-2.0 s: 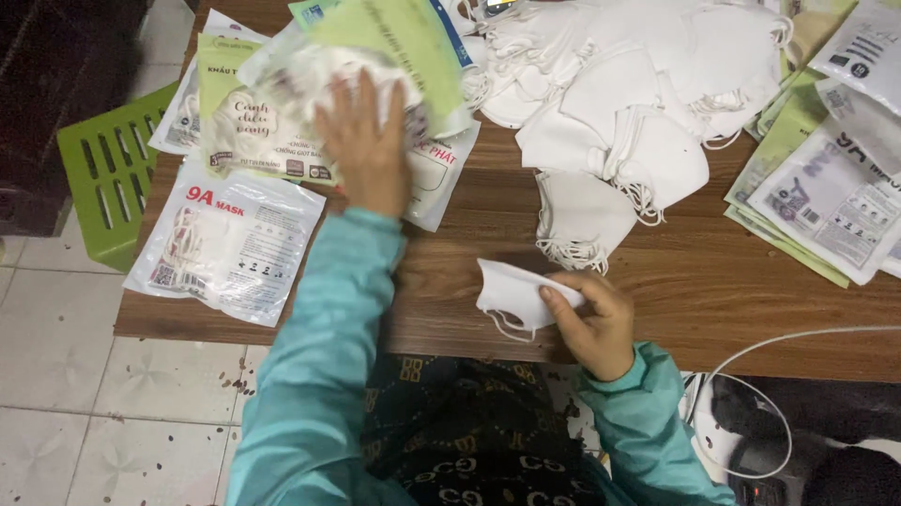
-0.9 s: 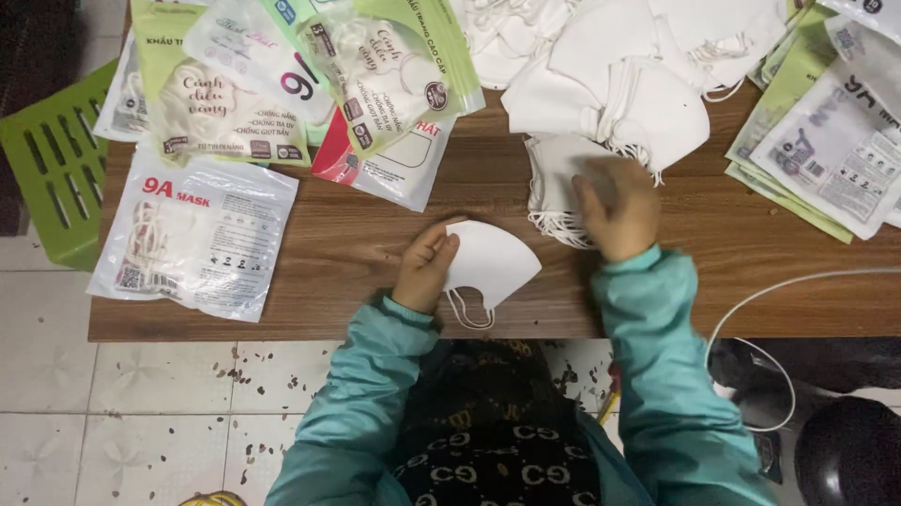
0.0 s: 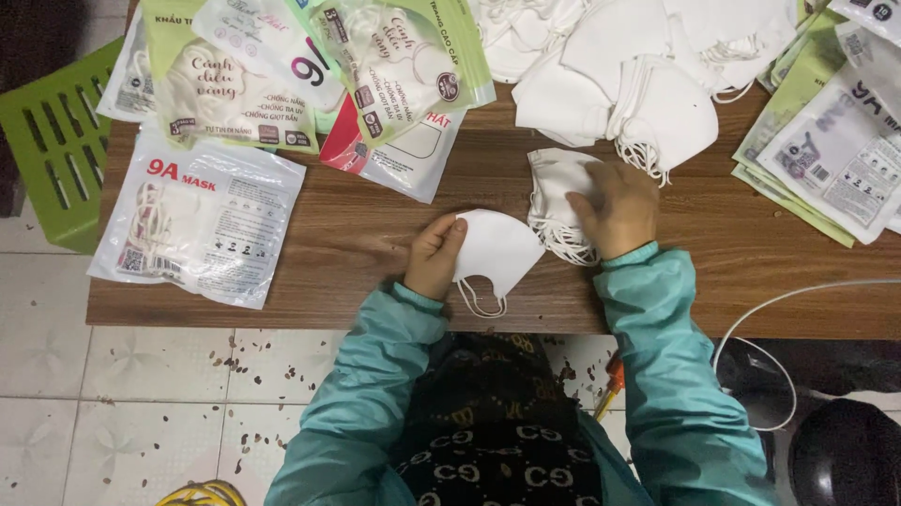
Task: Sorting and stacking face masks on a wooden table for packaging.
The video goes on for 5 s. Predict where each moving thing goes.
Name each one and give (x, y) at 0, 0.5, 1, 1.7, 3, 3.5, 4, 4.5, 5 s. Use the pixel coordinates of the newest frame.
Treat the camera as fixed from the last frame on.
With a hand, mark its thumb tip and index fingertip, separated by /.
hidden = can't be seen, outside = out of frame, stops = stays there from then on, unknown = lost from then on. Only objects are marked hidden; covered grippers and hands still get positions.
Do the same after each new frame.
white folded face mask: (566, 186) (574, 181) (501, 254) (497, 250) hidden hidden hidden hidden hidden
white folded face mask: hidden hidden (570, 184) (570, 184) (526, 291) (494, 264) (496, 254) stops
right hand: (568, 195)/(586, 165) (586, 187)/(593, 179) (517, 236)/(524, 217) (559, 187)/(581, 186) (540, 253)/(549, 245) (505, 234)/(510, 228) (559, 196)/(598, 152) (556, 204)/(599, 152) (569, 201)/(587, 167)

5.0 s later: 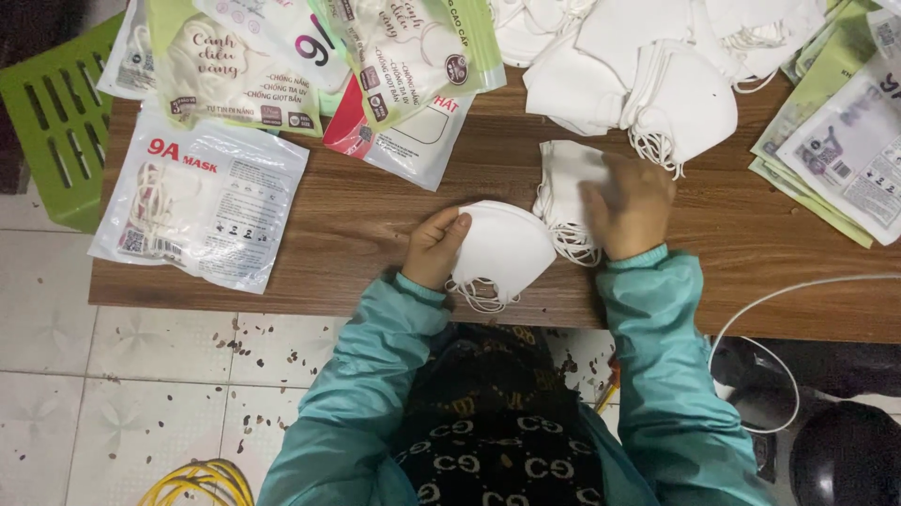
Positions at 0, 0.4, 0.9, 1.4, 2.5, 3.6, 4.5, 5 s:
white folded face mask: (577, 183) (559, 232) (498, 252) (504, 247) (504, 247) hidden hidden hidden
white folded face mask: hidden (586, 176) (586, 176) (586, 176) (578, 186) (496, 255) (512, 248) (522, 260)
white folded face mask: hidden hidden hidden hidden hidden (581, 182) (581, 182) (647, 191)
right hand: (579, 193)/(600, 157) (576, 208)/(586, 197) (505, 228)/(512, 214) (573, 187)/(597, 156) (604, 181)/(604, 166) (522, 218)/(522, 209) (578, 188)/(602, 148) (672, 158)/(683, 156)

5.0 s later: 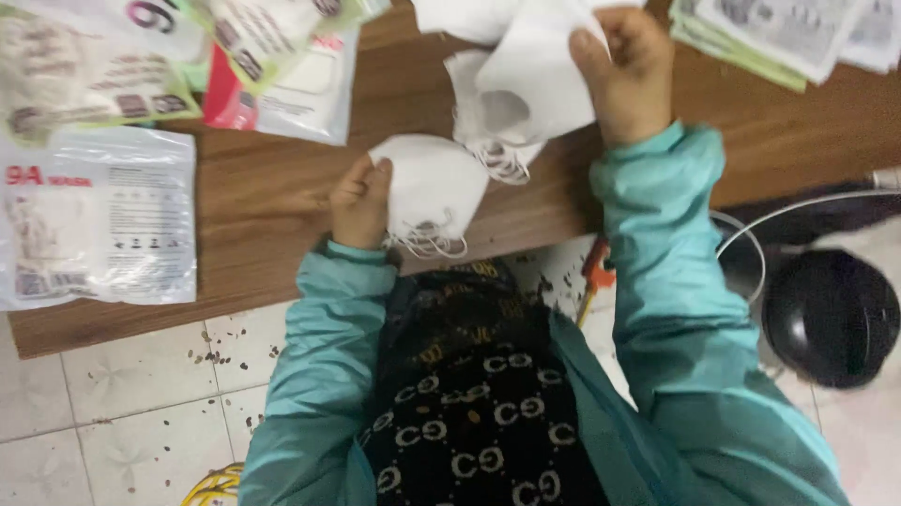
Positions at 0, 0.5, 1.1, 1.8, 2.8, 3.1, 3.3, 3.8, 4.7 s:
white folded face mask: (542, 73) (433, 189) (431, 194) (427, 189) (422, 186) stops
handful of dark seeds: hidden hidden hidden hidden hidden hidden (636, 87) (635, 109) (635, 109)
right hand: (576, 34)/(587, 29) (438, 167)/(438, 147) (576, 223)/(579, 216) (596, 193)/(588, 191) (627, 162)/(624, 154) (626, 117)/(625, 109) (617, 112)/(618, 98) (404, 297)/(413, 264) (425, 139)/(436, 124)

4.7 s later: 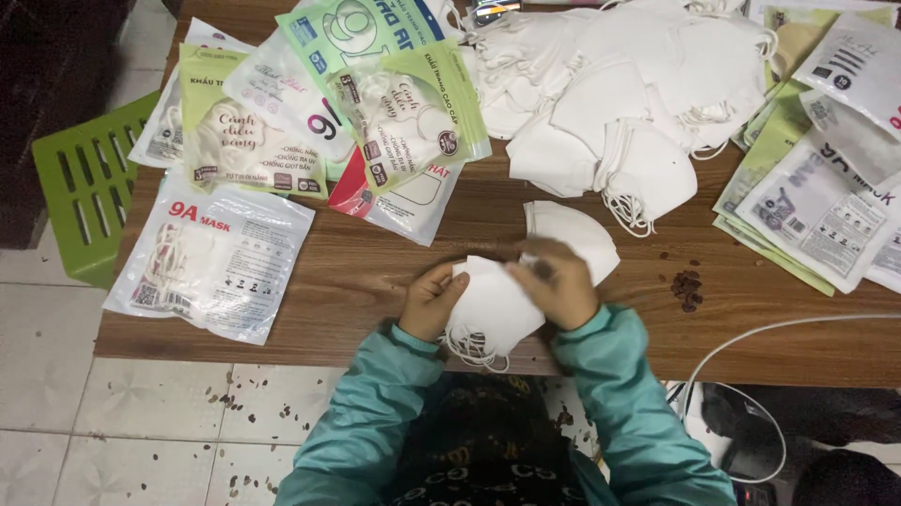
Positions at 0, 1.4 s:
right hand: (504, 265)/(516, 255) (552, 246)/(579, 206)

